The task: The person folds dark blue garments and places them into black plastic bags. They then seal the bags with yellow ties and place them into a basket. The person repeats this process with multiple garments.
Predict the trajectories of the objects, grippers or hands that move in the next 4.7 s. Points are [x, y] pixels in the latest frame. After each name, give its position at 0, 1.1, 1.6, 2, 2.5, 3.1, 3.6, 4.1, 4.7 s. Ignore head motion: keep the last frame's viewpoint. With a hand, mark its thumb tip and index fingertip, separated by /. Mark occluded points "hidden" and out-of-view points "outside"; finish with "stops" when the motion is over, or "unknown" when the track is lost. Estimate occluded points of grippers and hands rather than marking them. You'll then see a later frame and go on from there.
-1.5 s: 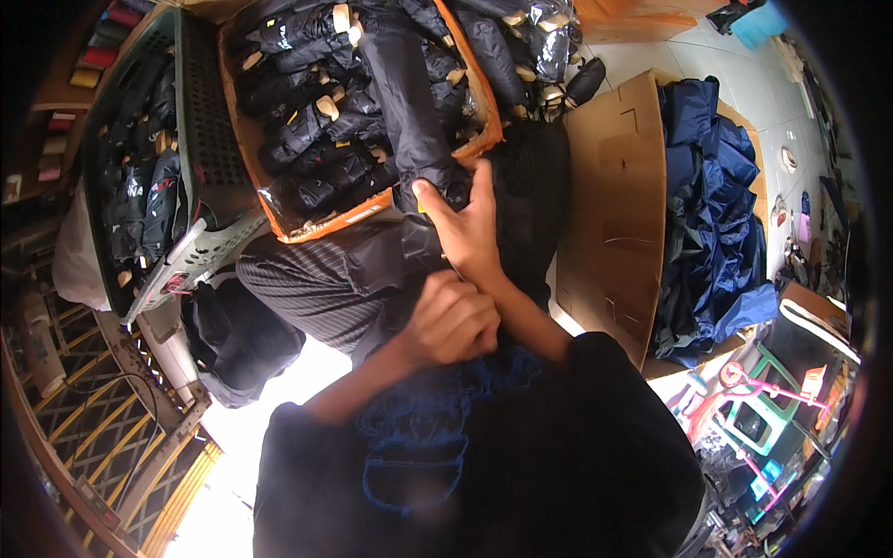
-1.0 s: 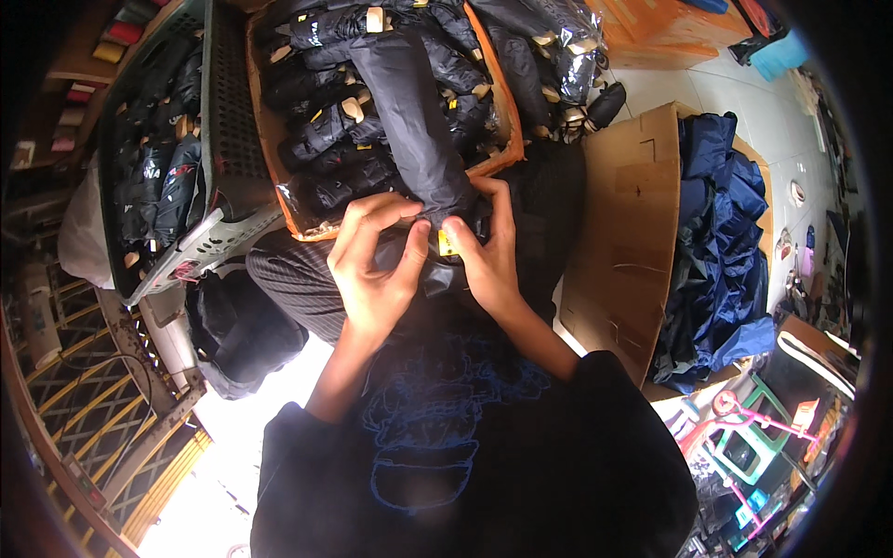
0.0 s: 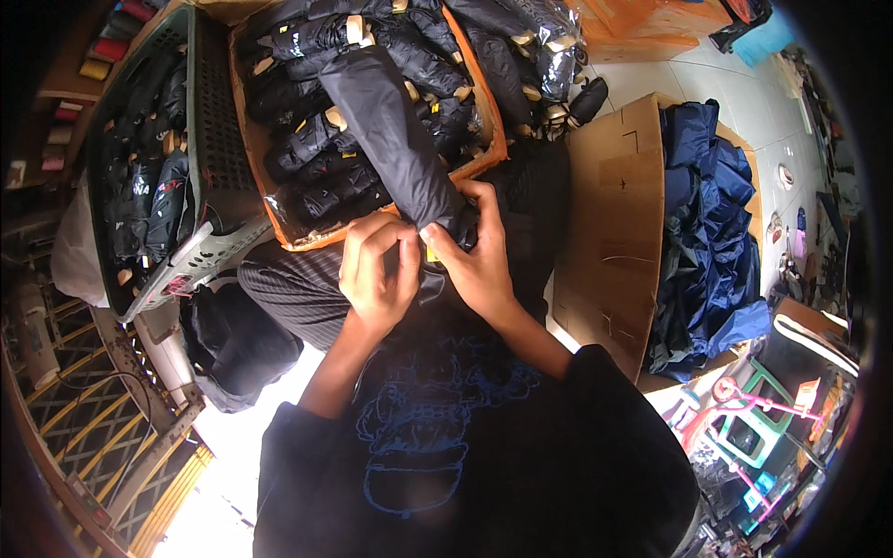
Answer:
black umbrella sleeve: [392, 135] [401, 119] [392, 117] [395, 117] [402, 130] [413, 144] [407, 134] [439, 111] [400, 136]
left hand: [407, 229]/[403, 226] [404, 214]/[403, 204] [419, 227]/[420, 213] [419, 214]/[417, 206] [412, 217]/[412, 212] [413, 229]/[417, 222] [408, 230]/[404, 215] [409, 241]/[409, 238] [406, 225]/[407, 211]
right hand: [421, 228]/[447, 187] [422, 219]/[464, 176] [432, 225]/[474, 168] [431, 215]/[455, 171] [413, 230]/[441, 174] [423, 226]/[442, 188] [422, 235]/[431, 193] [440, 203]/[453, 179] [413, 225]/[441, 173]

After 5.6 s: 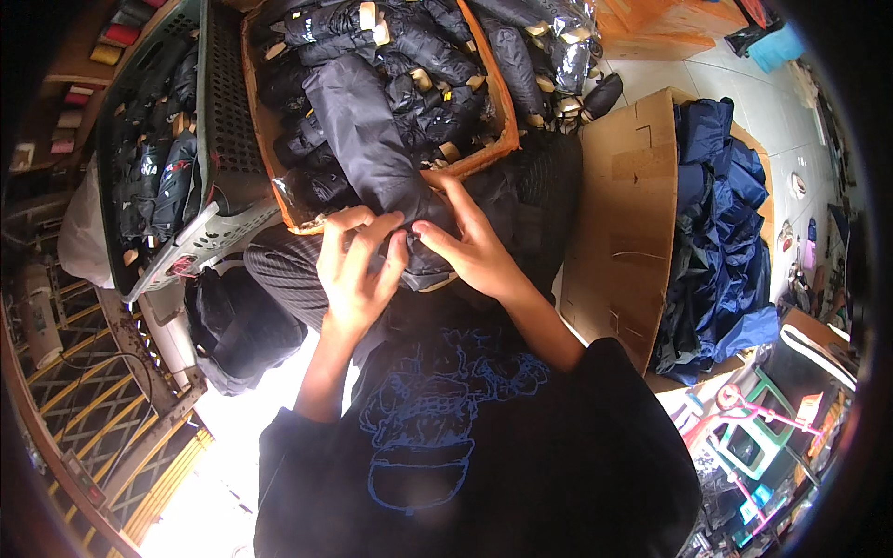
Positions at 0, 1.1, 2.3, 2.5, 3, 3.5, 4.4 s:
black umbrella sleeve: [366, 139] [396, 140] [331, 133] [316, 150] [305, 136] [311, 134] [336, 158]
folded black umbrella: [427, 262] [437, 262] [410, 255] [404, 257] [390, 262] [403, 255] [420, 272]
left hand: [395, 233]/[391, 218] [404, 218]/[404, 216] [403, 194]/[395, 169] [391, 208]/[386, 169] [354, 204]/[354, 146] [400, 191]/[386, 165] [414, 218]/[381, 194]
right hand: [412, 228]/[418, 177] [423, 217]/[414, 196] [390, 238]/[395, 186] [388, 243]/[390, 189] [399, 216]/[378, 180] [386, 222]/[389, 173] [390, 238]/[397, 188]

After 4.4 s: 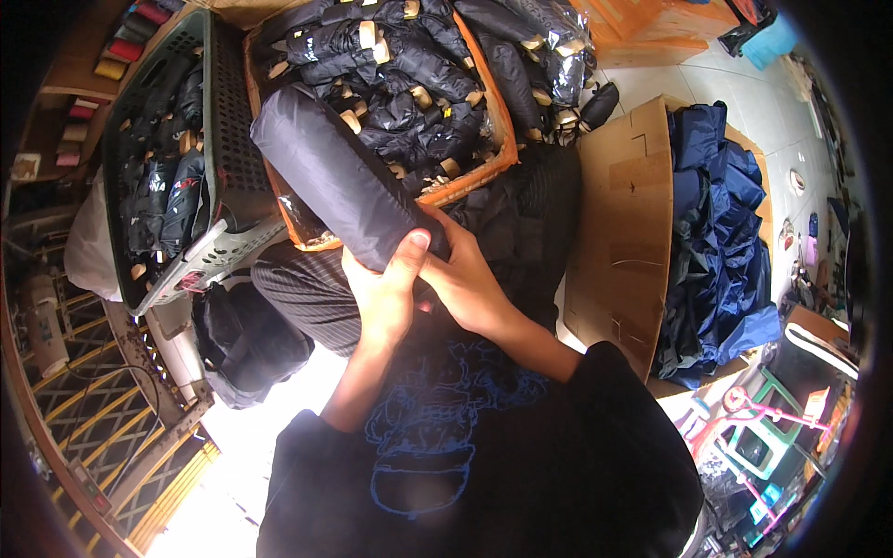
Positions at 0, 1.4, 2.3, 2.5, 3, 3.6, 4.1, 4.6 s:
black umbrella sleeve: [342, 179] [312, 211] [563, 98] stops
folded black umbrella: [354, 188] [354, 188] [354, 188] [354, 188] [359, 188] [358, 184] [558, 301] [565, 302]
left hand: [417, 234]/[385, 212] [378, 238]/[349, 190] [409, 252]/[408, 240] [392, 249]/[394, 240] [357, 216]/[344, 176] [360, 219]/[337, 194] [498, 309]/[548, 273] [508, 229]/[482, 210]
right hand: [394, 254]/[400, 205] [385, 271]/[389, 229] [554, 129]/[576, 112] [546, 132]/[572, 110] [514, 183]/[528, 170] [524, 190]/[537, 198] [598, 236]/[525, 260] [562, 293]/[555, 276]

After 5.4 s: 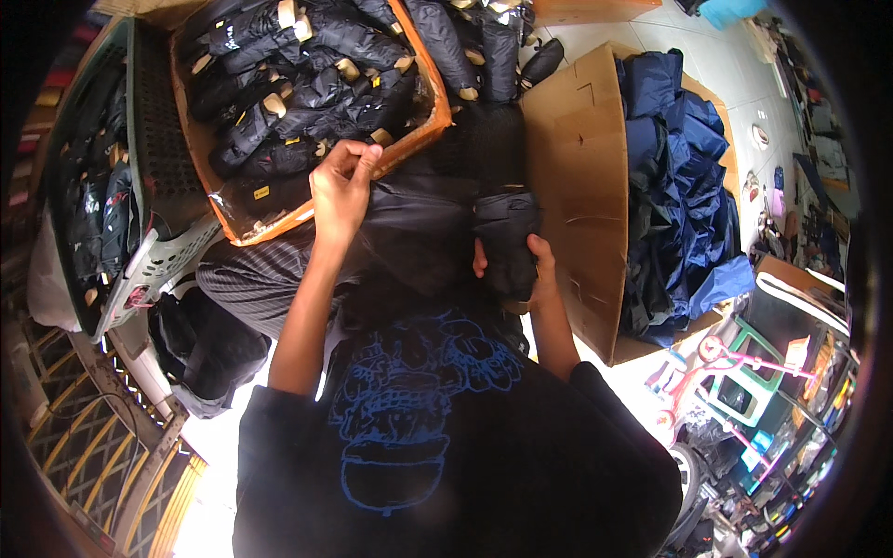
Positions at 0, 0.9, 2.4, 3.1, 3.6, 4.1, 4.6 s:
folded black umbrella: [508, 244] [350, 265] [377, 239] [378, 244] [377, 249] [362, 269] [373, 276]
black umbrella sleeve: [416, 206] [332, 175] [332, 188] [313, 219] [313, 232] [330, 187] [346, 187]
left hand: [378, 149]/[375, 160] [344, 214]/[328, 189] [354, 229]/[349, 222] [352, 250]/[349, 242] [364, 260]/[360, 251] [336, 238]/[329, 242] [346, 241]/[340, 235]
right hand: [533, 236]/[484, 233] [384, 298]/[352, 240] [397, 269]/[401, 200] [393, 277]/[390, 203] [380, 271]/[386, 201] [365, 290]/[381, 225] [389, 223]/[380, 204]

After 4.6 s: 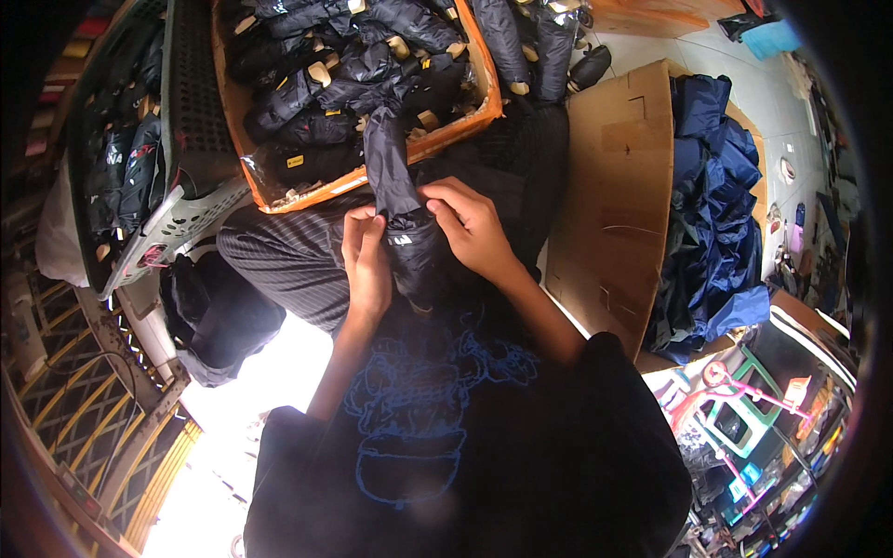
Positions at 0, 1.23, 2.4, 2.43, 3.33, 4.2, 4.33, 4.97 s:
folded black umbrella: [416, 258] [422, 270] [427, 277] [427, 277] [420, 277] [442, 272] [444, 275] [455, 270]
black umbrella sleeve: [389, 165] [417, 171] [415, 179] [415, 179] [415, 179] [364, 194] [373, 204] [354, 197]
left hand: [383, 220]/[376, 212] [414, 238]/[387, 225] [422, 244]/[394, 233] [422, 244]/[394, 233] [394, 223]/[405, 216] [404, 234]/[399, 206] [399, 228]/[401, 206] [363, 206]/[392, 200]
right hand: [430, 206]/[424, 186] [446, 233]/[448, 226] [453, 240]/[456, 235] [453, 242]/[455, 237] [436, 258]/[449, 236] [423, 251]/[428, 210] [422, 252]/[425, 211] [446, 236]/[413, 221]

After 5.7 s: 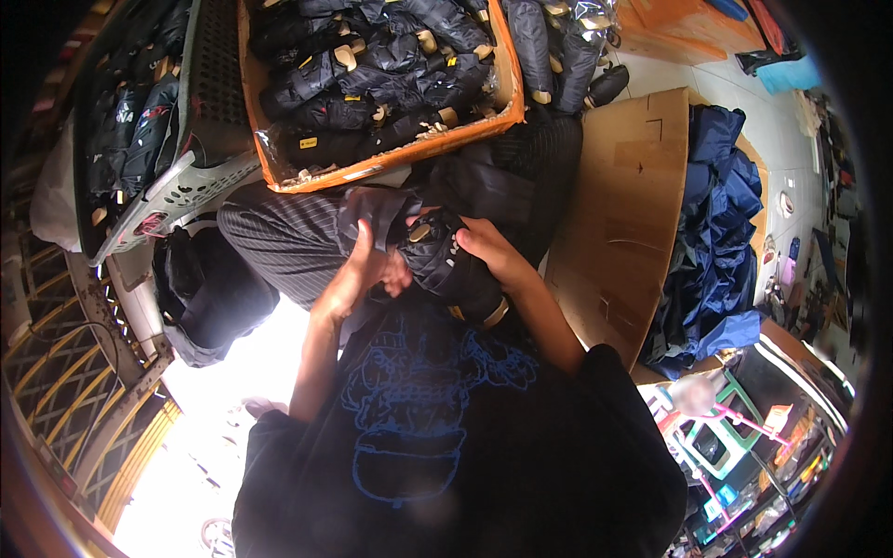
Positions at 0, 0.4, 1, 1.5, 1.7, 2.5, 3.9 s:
folded black umbrella: [453, 265] [457, 268] [445, 247] [445, 249] [446, 251] [447, 263] [454, 268]
left hand: [374, 229]/[401, 264] [394, 265]/[369, 226] [402, 245]/[394, 241] [410, 247]/[403, 242] [416, 246]/[407, 241] [419, 245]/[408, 246] [426, 248]/[424, 242]
right hand: [453, 232]/[420, 221] [448, 250]/[428, 222] [443, 250]/[454, 203] [435, 263]/[451, 206] [435, 266]/[452, 217] [438, 277]/[431, 229] [443, 256]/[450, 210]

